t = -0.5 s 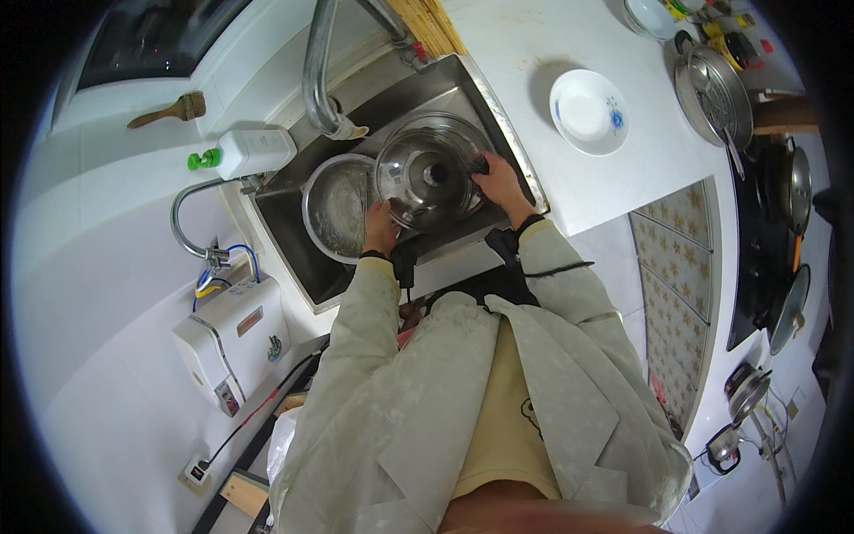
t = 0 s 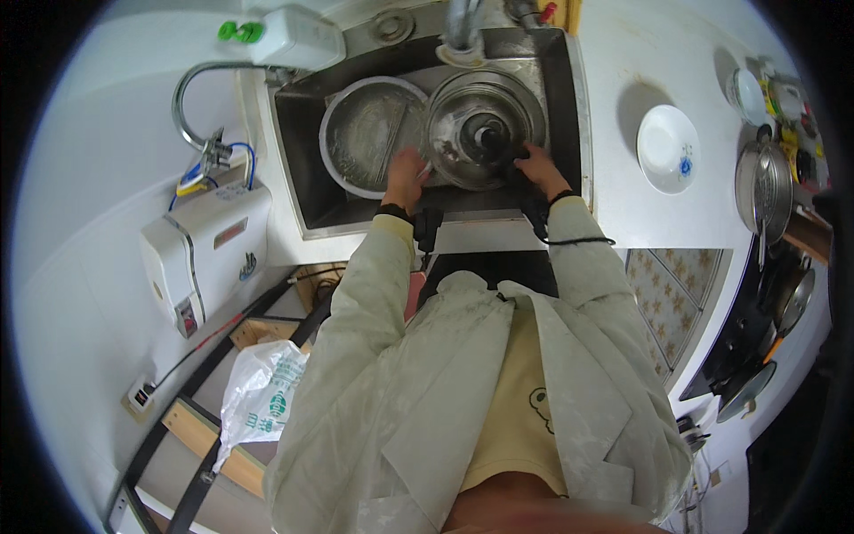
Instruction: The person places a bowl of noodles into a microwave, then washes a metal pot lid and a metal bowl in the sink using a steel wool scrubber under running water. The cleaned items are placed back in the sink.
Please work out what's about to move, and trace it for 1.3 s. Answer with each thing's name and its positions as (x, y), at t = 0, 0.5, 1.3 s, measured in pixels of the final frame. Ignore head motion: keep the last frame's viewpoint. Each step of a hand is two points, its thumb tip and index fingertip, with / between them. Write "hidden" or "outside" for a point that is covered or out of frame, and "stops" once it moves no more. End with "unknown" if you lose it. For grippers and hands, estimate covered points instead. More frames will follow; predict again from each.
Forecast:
dark steel wool scrubber: (520, 154) (515, 173) hidden
left hand: (415, 147)/(417, 145) (294, 224)/(302, 218) (440, 375)/(444, 373)
right hand: (512, 159)/(521, 140) (535, 167)/(534, 158) (511, 224)/(498, 210)

